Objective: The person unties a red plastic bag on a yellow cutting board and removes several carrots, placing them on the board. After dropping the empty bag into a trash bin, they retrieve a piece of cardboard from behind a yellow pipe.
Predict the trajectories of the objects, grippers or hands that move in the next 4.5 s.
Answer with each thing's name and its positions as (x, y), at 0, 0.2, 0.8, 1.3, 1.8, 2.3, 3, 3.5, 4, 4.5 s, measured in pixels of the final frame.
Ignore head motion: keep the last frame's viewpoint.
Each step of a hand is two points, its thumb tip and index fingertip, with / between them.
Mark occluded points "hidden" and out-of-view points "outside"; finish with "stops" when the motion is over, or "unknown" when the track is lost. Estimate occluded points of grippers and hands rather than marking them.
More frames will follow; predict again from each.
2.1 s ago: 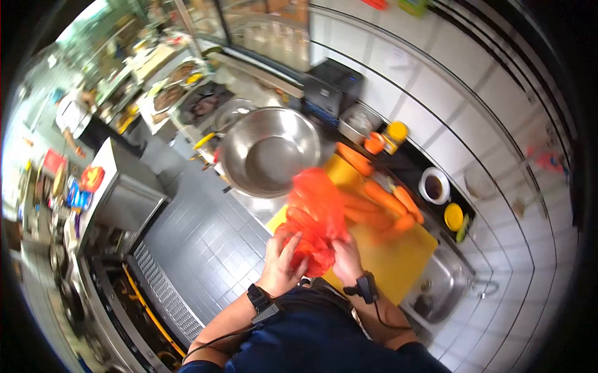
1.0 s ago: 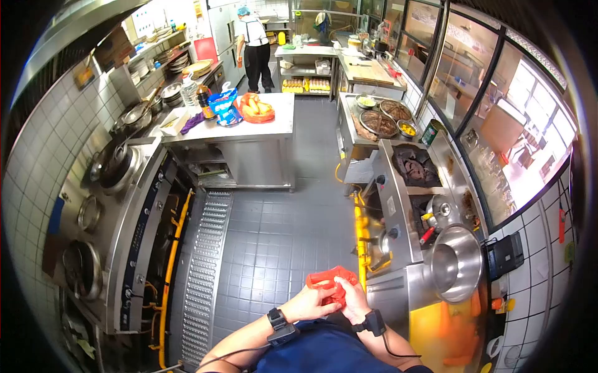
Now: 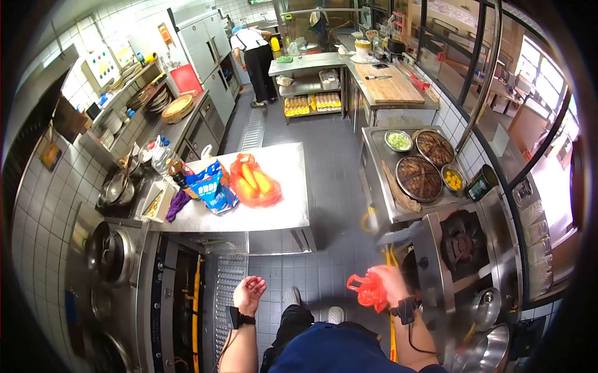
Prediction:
crumpled red plastic bag: (370, 290) (359, 274) (280, 217) (272, 213) (286, 222) (325, 345) outside hidden hidden hidden
red plastic carrot bag: (254, 183) (254, 183) (257, 186) (255, 180) (266, 173) (344, 306) outside hidden hidden hidden
left hand: (248, 278)/(255, 279) (248, 246)/(254, 248) (244, 167)/(233, 162) (238, 152)/(240, 156) (236, 127)/(239, 132) (345, 258)/(334, 269) unknown
right hand: (374, 269)/(371, 272) (361, 258)/(359, 247) (280, 198)/(288, 201) (275, 196)/(276, 198) (296, 208)/(294, 208) (347, 344)/(348, 334) outside unknown

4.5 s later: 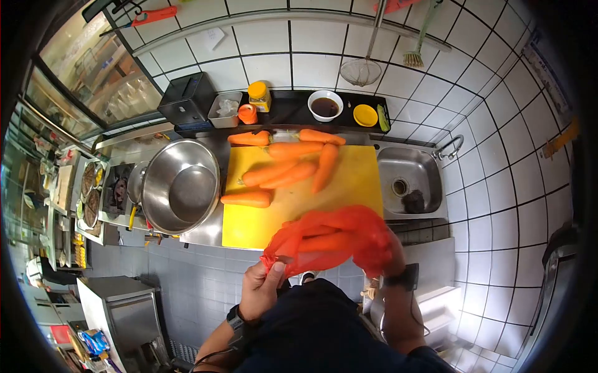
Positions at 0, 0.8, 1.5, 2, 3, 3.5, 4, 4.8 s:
crumpled red plastic bag: (374, 254) (372, 251) (372, 250) (373, 233) hidden hidden hidden hidden
red plastic carrot bag: (322, 240) (324, 233) (322, 232) (326, 218) (305, 222) (304, 224) (295, 226) (296, 223)
left hand: (280, 264)/(291, 263) (277, 252)/(289, 255) (274, 249)/(285, 253) (271, 240)/(274, 217) (260, 219)/(254, 214) (293, 238)/(293, 234) (278, 235)/(282, 228) (282, 233)/(280, 216)
right hand: (380, 233)/(370, 226) (378, 236)/(374, 225) (371, 238)/(369, 225) (381, 211)/(375, 200) (326, 236)/(327, 226) (321, 235)/(321, 226) (315, 240)/(315, 236) (316, 235)/(315, 229)

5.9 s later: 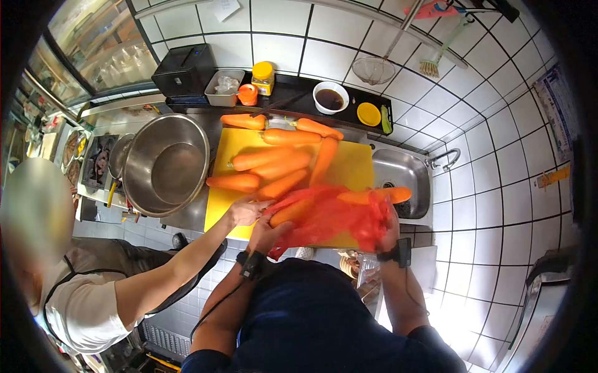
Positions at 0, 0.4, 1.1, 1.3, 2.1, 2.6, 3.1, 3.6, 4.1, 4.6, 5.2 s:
crumpled red plastic bag: (372, 222) (375, 225) (388, 221) (386, 223) (405, 230) (359, 227) (357, 227) (360, 221) (374, 215) (348, 216) (349, 222)
red plastic carrot bag: (318, 216) (326, 221) (316, 218) (315, 216) (311, 217) (302, 212) (301, 212) (295, 215) (295, 215) (295, 215) (300, 215)
carrot: (374, 197) (376, 201) (389, 195) (384, 197) (392, 210) (341, 219) (341, 212) (350, 206) (359, 204) (328, 207) (258, 154)
carrot: (293, 211) (301, 208) (289, 198) (123, 202) stops
carrot: hidden hidden hidden hidden hidden hidden (315, 201) (271, 189) (222, 152) (226, 125) (226, 125)
left hand: (291, 224)/(288, 209) (290, 228)/(284, 210) (259, 215)/(269, 207) (258, 201)/(277, 205) (286, 218)/(290, 212) (292, 210)/(293, 203) (313, 216)/(301, 213) (238, 205)/(247, 211) (226, 173)/(229, 173) (261, 182)/(256, 168) (262, 173)/(258, 162)
right hand: (389, 199)/(376, 191) (393, 203)/(380, 195) (411, 194)/(394, 183) (407, 194)/(391, 184) (412, 197)/(394, 190) (356, 204)/(342, 207) (352, 208)/(343, 205) (367, 194)/(352, 196) (380, 191)/(365, 191) (351, 182)/(335, 184) (346, 201)/(363, 186)

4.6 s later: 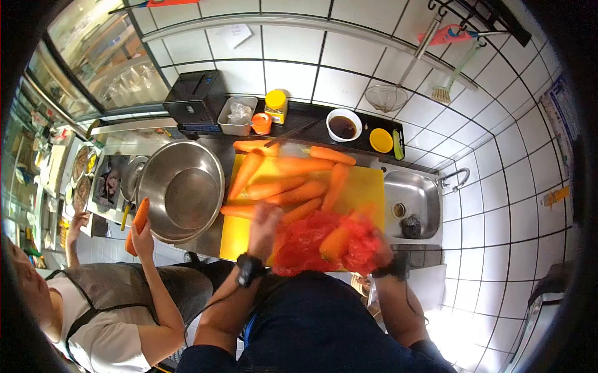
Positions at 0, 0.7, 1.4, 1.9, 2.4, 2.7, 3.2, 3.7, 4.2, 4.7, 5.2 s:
crumpled red plastic bag: (362, 246) (361, 250) (316, 223) (291, 235) (322, 252) (315, 281) (304, 290) (285, 367) (293, 354) stops
red plastic carrot bag: (306, 242) (314, 244) (319, 246) (338, 234) (331, 242) (320, 276) (305, 300) (285, 369) (293, 354) stops
carrot: (342, 236) (273, 183) (284, 171) stops
left hand: (277, 214)/(272, 200) (279, 205)/(273, 193) (327, 250)/(324, 232) (298, 242)/(304, 224) (303, 271)/(316, 240) (312, 294)/(339, 264) (319, 352)/(345, 333) outside/(324, 370) outside (290, 364)/(297, 354) (323, 367)/(325, 364)
right hand: (365, 216)/(350, 217) (360, 230)/(376, 214) (332, 225)/(324, 222) (345, 236)/(341, 221) (333, 234)/(324, 229) (322, 279)/(328, 257) (322, 344)/(336, 335) outside outside outside outside

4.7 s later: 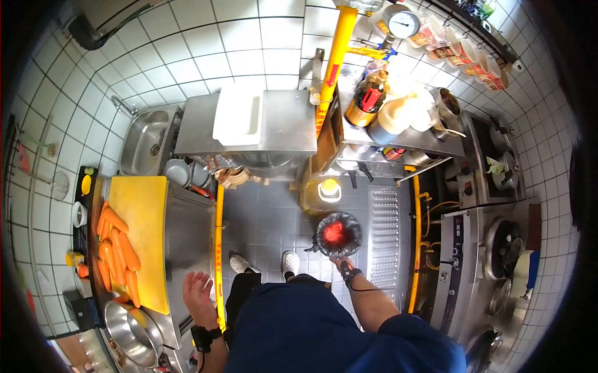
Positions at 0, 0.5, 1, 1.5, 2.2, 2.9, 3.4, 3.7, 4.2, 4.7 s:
brown cardboard sheet: (327, 142) (327, 142) (327, 142) (319, 136) (323, 141) (328, 133) (329, 136) (332, 130) (345, 131) (325, 230)
left hand: (198, 281)/(193, 271) (214, 244)/(217, 239) (210, 229)/(213, 226) (230, 257)/(227, 256) (246, 242)/(246, 244) (252, 246)/(249, 248) (252, 255)/(248, 254) (254, 260)/(250, 259) (251, 261)/(251, 257) (217, 267)/(228, 261)
right hand: (329, 258)/(338, 257) (328, 244)/(331, 247) (332, 201)/(336, 200) (305, 168)/(313, 158) (327, 152)/(334, 155) (320, 155)/(322, 159) (318, 168)/(320, 168) (319, 161)/(318, 162) (325, 184)/(330, 181) (351, 304)/(352, 288)

